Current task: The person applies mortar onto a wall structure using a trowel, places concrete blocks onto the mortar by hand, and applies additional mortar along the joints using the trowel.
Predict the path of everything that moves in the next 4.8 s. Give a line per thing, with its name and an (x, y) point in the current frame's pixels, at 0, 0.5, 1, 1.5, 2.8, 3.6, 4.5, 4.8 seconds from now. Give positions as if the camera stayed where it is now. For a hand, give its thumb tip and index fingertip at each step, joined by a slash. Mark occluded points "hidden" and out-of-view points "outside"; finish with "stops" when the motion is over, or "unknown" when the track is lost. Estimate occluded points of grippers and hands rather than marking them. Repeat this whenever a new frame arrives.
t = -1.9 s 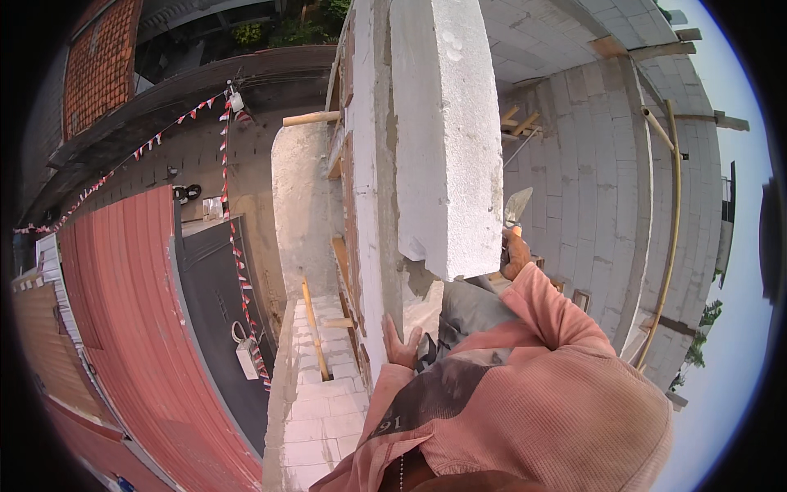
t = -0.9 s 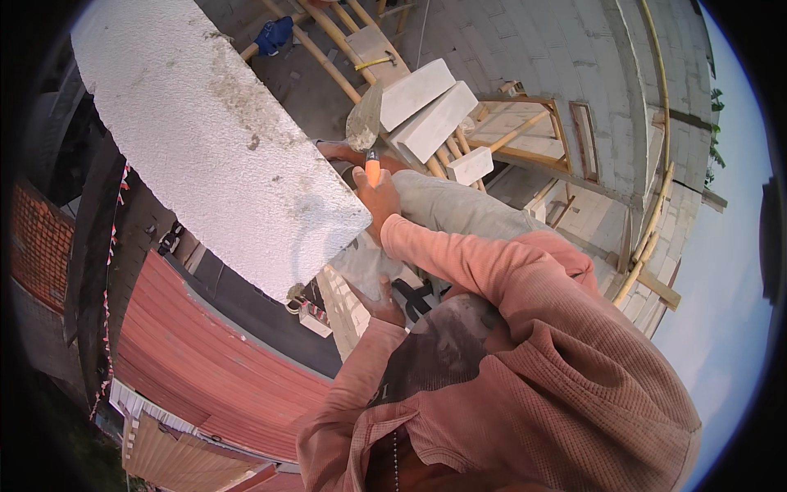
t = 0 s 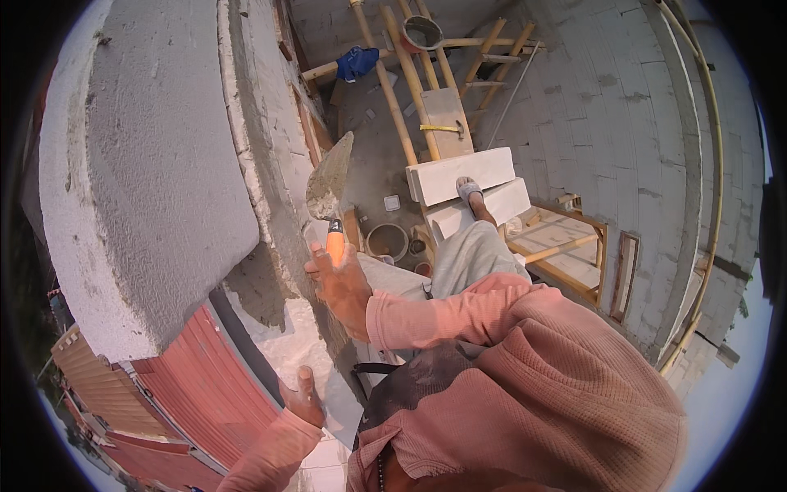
orange-handled steel trowel: (328, 197) (548, 135) (616, 210) (602, 147) outside outside outside (437, 4)
left hand: (299, 370)/(296, 349) (257, 379)/(251, 371) (258, 375)/(251, 378) (269, 370)/(261, 378) (312, 396)/(300, 417) (326, 375)/(299, 406) (319, 352)/(290, 387) (313, 396)/(293, 433)
right hand: (313, 245)/(324, 253) (548, 167)/(547, 173) (608, 219)/(603, 227) (598, 153)/(598, 162) outside outside (440, 2)/(448, 7) (455, 10)/(462, 14)

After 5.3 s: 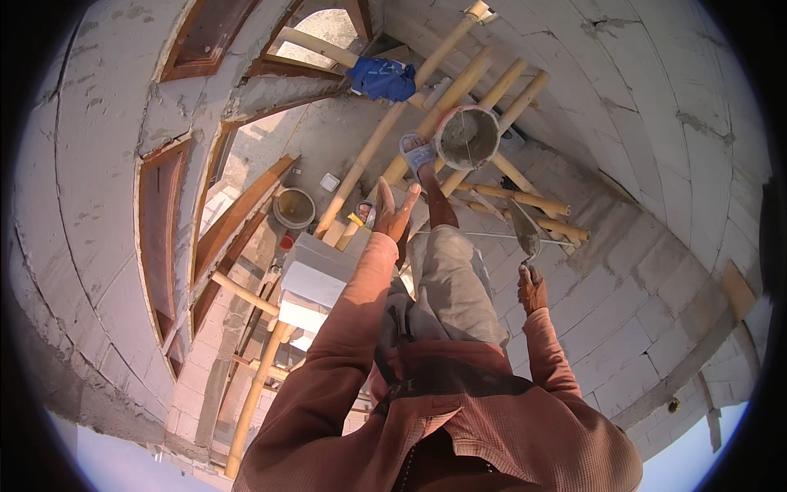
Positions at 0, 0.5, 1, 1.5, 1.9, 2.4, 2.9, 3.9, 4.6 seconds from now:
orange-handled steel trowel: (526, 239) (513, 259) (466, 165) (364, 193) (108, 174) hidden hidden hidden hidden
pinkish-red mortar bucket: (467, 137) (463, 140) (437, 152) (362, 135) (246, 191) (310, 319) (320, 341) (325, 305) (339, 291)
left hand: (409, 192)/(375, 181) (447, 145)/(427, 133) (405, 188)/(396, 172) (321, 227)/(303, 190) (258, 275)/(261, 249) (334, 360)/(328, 340) (350, 373)/(347, 356) (356, 345)/(353, 324) (371, 332)/(369, 317)
right hand: (520, 267)/(519, 275) (517, 282)/(521, 283) (502, 191)/(499, 175) (412, 228)/(412, 195) (213, 292)/(202, 202) unknown

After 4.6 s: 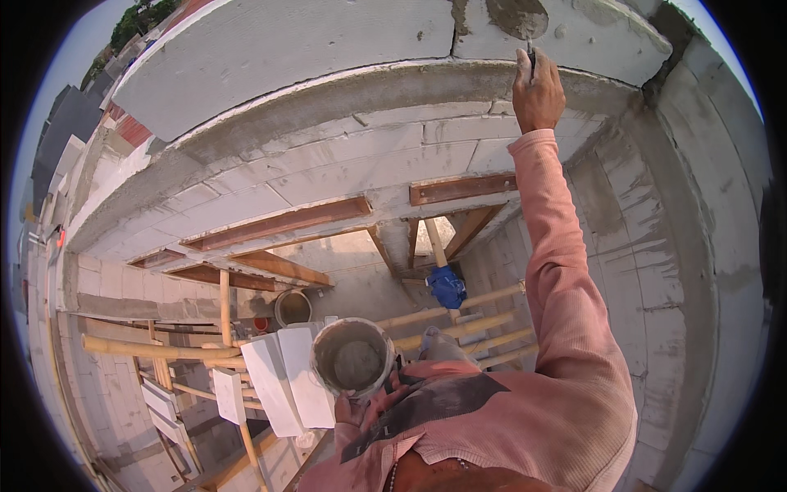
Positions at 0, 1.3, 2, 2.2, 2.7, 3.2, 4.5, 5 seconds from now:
orange-handled steel trowel: (521, 20) (516, 27) (578, 3) (538, 10) (510, 46) (542, 55) (424, 286) (376, 292)
pinkish-red mortar bucket: (353, 357) (365, 351) (365, 351) (363, 351) (365, 352) (369, 349) (370, 296) (365, 303)
left hand: (351, 391)/(356, 384) (354, 380)/(360, 380) (352, 380)/(359, 379) (352, 379)/(358, 377) (354, 380)/(355, 375) (356, 378)/(359, 375) (361, 334)/(357, 326) (358, 343)/(347, 333)
right hand: (516, 57)/(529, 52) (560, 51)/(557, 35) (587, 15)/(592, 3) (561, 42)/(569, 29) (547, 74)/(553, 60) (574, 84)/(577, 70) (467, 302)/(466, 288) (417, 310)/(414, 300)

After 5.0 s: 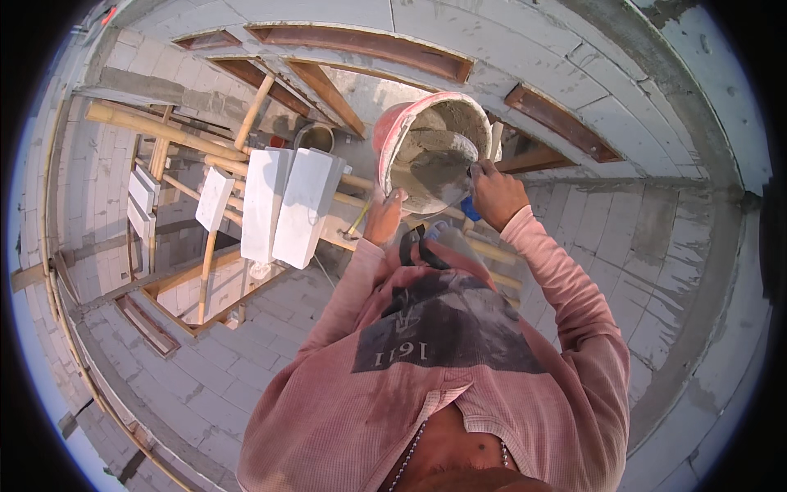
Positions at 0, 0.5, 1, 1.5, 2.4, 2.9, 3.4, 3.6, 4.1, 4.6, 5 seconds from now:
orange-handled steel trowel: (450, 148) (460, 171) (449, 190) (667, 63) hidden hidden hidden hidden outside outside outside
pinkish-red mortar bucket: (430, 153) (447, 161) (454, 160) (431, 134) (397, 150) (373, 154) (348, 157) (346, 157) (315, 193) (321, 267) (343, 321)
left hand: (401, 186)/(390, 172) (410, 191)/(396, 165) (415, 190)/(406, 160) (394, 168)/(390, 154) (359, 169)/(362, 168) (336, 175)/(341, 171) (315, 180)/(320, 177) (317, 181)/(322, 177) (303, 225)/(306, 223) (334, 301)/(337, 299) (359, 342)/(365, 335)
right hand: (479, 190)/(481, 179) (481, 203)/(483, 199) (473, 209)/(476, 202) (681, 140)/(664, 118) unknown

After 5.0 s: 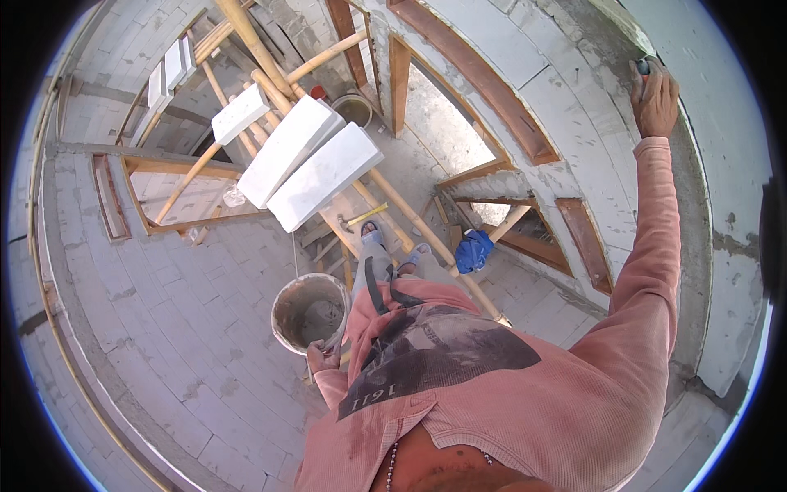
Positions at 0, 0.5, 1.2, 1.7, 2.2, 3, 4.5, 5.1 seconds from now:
orange-handled steel trowel: (635, 39) (561, 75) (558, 237) (668, 373) (683, 358) (710, 223) (502, 208) (571, 19)
pinkish-red mortar bucket: (312, 314) (291, 241) (378, 150) (356, 183) (364, 195) (371, 177) (360, 227) (274, 308)
left hand: (319, 340)/(327, 336) (284, 275)/(287, 276) (340, 171)/(346, 165) (327, 200)/(330, 199) (330, 215)/(336, 218) (337, 197)/(343, 196) (343, 268)/(344, 266) (283, 337)/(282, 336)
right hand: (637, 72)/(648, 65) (570, 121)/(569, 138) (533, 276)/(516, 286) (650, 393)/(651, 379) (696, 356)/(695, 355) (706, 225)/(699, 205) (510, 256)/(517, 250) (598, 53)/(610, 44)

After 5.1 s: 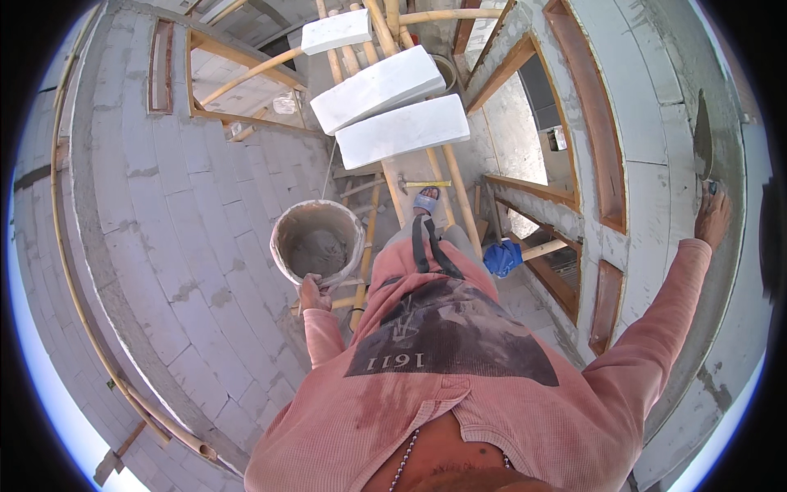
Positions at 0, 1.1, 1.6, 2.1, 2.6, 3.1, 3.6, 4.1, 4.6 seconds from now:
orange-handled steel trowel: (705, 148) (703, 185) (696, 189) (693, 178) (575, 56) (511, 16) (486, 10) outside (726, 86)
pinkish-red mortar bucket: (317, 244) (321, 99) (292, 26) outside (442, 6) (483, 5) outside outside outside
left hand: (315, 276)/(315, 274) (298, 134)/(301, 135) (262, 58)/(265, 58) outside outside outside outside outside outside
right hand: (707, 188)/(719, 187) (706, 218)/(718, 207) (702, 221)/(713, 212) (695, 216)/(706, 214) (567, 68)/(553, 91) (498, 33)/(512, 47) (478, 26)/(486, 35) (520, 18)/(508, 34) (741, 114)/(727, 130)

